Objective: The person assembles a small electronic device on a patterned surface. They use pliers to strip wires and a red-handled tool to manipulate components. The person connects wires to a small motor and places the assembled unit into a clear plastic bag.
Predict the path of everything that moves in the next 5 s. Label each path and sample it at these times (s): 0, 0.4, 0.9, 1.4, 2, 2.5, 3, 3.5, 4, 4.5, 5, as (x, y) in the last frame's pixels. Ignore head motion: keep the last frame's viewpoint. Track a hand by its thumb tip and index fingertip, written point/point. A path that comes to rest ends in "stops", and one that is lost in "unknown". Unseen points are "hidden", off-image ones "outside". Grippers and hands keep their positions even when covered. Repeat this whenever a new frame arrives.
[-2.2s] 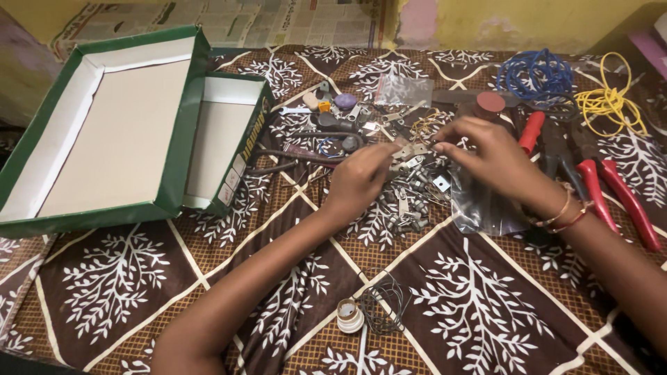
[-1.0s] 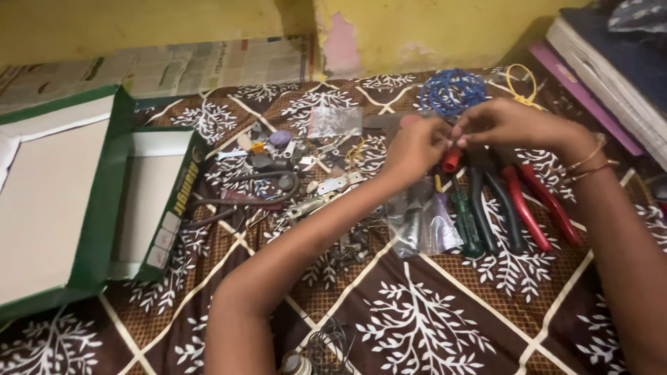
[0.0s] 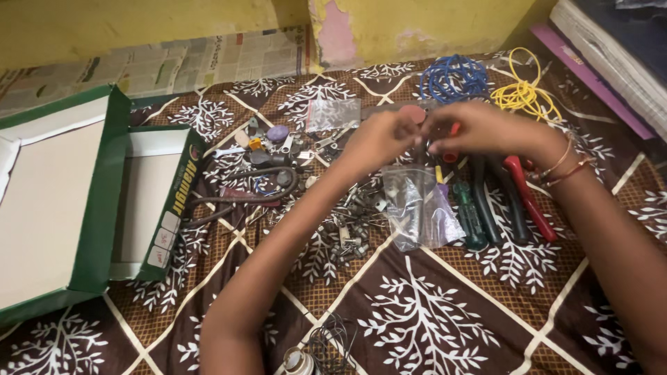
small clear zip bag with red strip: (333, 115) (333, 115) (333, 115) (333, 115) (333, 115) (321, 120) (297, 182) (289, 208) (220, 221) (73, 269) (73, 269)
pile of small metal parts: (346, 217) (346, 217) (346, 217) (336, 216) (291, 215) (298, 229) (298, 229) (296, 237) (267, 228) (280, 198) (274, 184)
bunch of yellow rubber bands: (351, 148) (351, 148) (351, 148) (351, 148) (351, 148) (351, 148) (351, 148) (351, 148) (351, 148) (357, 149) (364, 149)
thick dark looped cable: (250, 195) (250, 195) (250, 195) (250, 195) (250, 195) (271, 189) (154, 197) stops
left hand: (416, 137)/(413, 132) (363, 166)/(360, 160) (365, 183)/(365, 167) (335, 200)/(341, 179) (292, 171)/(283, 159) (284, 185)/(279, 168) (251, 166)/(251, 151) (260, 171)/(256, 150) (210, 151)/(212, 137) (270, 155)/(262, 136) (335, 172)/(342, 153)
right hand: (431, 153)/(426, 140) (403, 206)/(399, 178) (414, 217)/(392, 174) (383, 229)/(387, 196) (290, 243)/(273, 219) (331, 134)/(330, 121) (322, 225)/(315, 161) (321, 257)/(308, 190) (262, 252)/(265, 183) (324, 166)/(315, 140) (402, 162)/(371, 145)

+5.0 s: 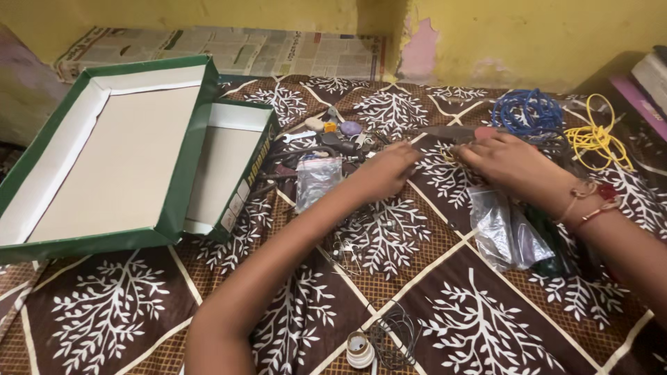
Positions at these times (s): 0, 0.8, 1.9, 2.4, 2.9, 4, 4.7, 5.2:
small clear zip bag with red strip: (318, 182) (318, 182) (318, 182) (318, 182) (318, 182) (318, 182) (304, 186) (342, 216)
small white spool: (360, 350) (360, 350) (360, 350) (360, 304) (340, 190) (360, 163) stops
coil of thin dark wire: (394, 336) (394, 336) (394, 336) (396, 315) (365, 191) (360, 173) hidden hidden
pile of small metal parts: (352, 172) (351, 207) (338, 181) (338, 181) (338, 181) (345, 202) (340, 197) (350, 205)
bunch of yellow rubber bands: (450, 155) (440, 167) stops
left hand: (412, 172)/(422, 155) (388, 184)/(388, 172) (340, 318)/(363, 271) (356, 327)/(367, 295) (345, 202)/(340, 177) (335, 191)/(340, 186) (298, 174)/(294, 160) (330, 184)/(333, 168)
right hand: (485, 174)/(456, 153) (469, 242)/(438, 220) (403, 298)/(368, 228) (414, 362)/(379, 285) (372, 211)/(368, 159) (372, 203)/(368, 191) (378, 203)/(370, 188) (370, 204)/(366, 171)

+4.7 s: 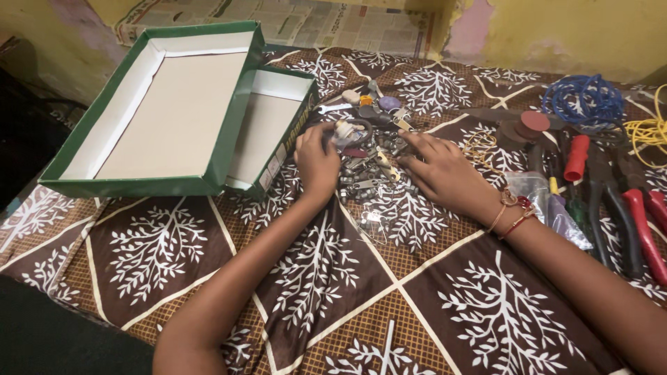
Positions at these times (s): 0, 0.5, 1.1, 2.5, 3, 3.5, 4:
small clear zip bag with red strip: (345, 138) (383, 149) (405, 133) (398, 167) (399, 174) (406, 166) (412, 176)
pile of small metal parts: (373, 167) (398, 171) stops
left hand: (333, 143)/(331, 128) (365, 152)/(369, 137) (381, 154)/(374, 133) (408, 194)/(388, 132) (409, 203)/(391, 133) (397, 187)/(392, 145) (414, 208)/(406, 149)
right hand: (411, 176)/(404, 160) (403, 176)/(402, 141) (436, 142)/(442, 138) (402, 176)/(396, 169) (394, 191)/(405, 188) (408, 168)/(409, 174) (406, 186)/(407, 168)

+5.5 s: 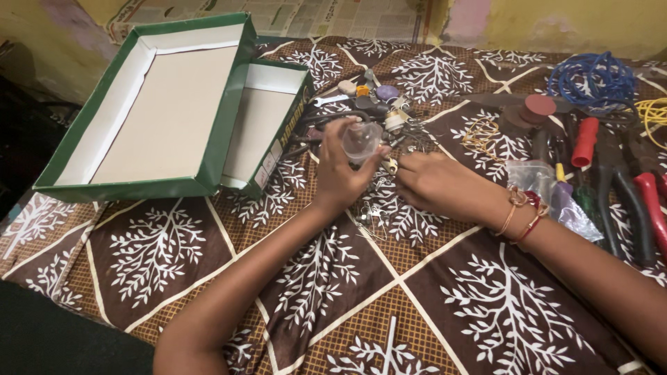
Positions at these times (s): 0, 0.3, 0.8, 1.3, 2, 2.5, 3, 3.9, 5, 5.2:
small clear zip bag with red strip: (362, 143) (367, 145) (370, 150) (371, 147) (370, 145) (376, 148) (384, 158) (387, 166) (365, 144) (362, 143)
left hand: (387, 153)/(354, 119) (391, 159)/(358, 119) (393, 163)/(362, 121) (387, 158)/(361, 120) (376, 157)/(362, 120) (380, 160)/(369, 122) (392, 172)/(381, 136) (397, 179)/(389, 134) (389, 152)/(359, 116) (386, 150)/(358, 115)
right hand: (401, 194)/(409, 184) (405, 190)/(412, 180) (400, 186)/(404, 173) (416, 179)/(408, 170) (415, 178)/(423, 171) (441, 144)/(450, 142) (421, 142)/(407, 135) (403, 166)/(390, 125) (420, 179)/(411, 173) (417, 183)/(412, 176)

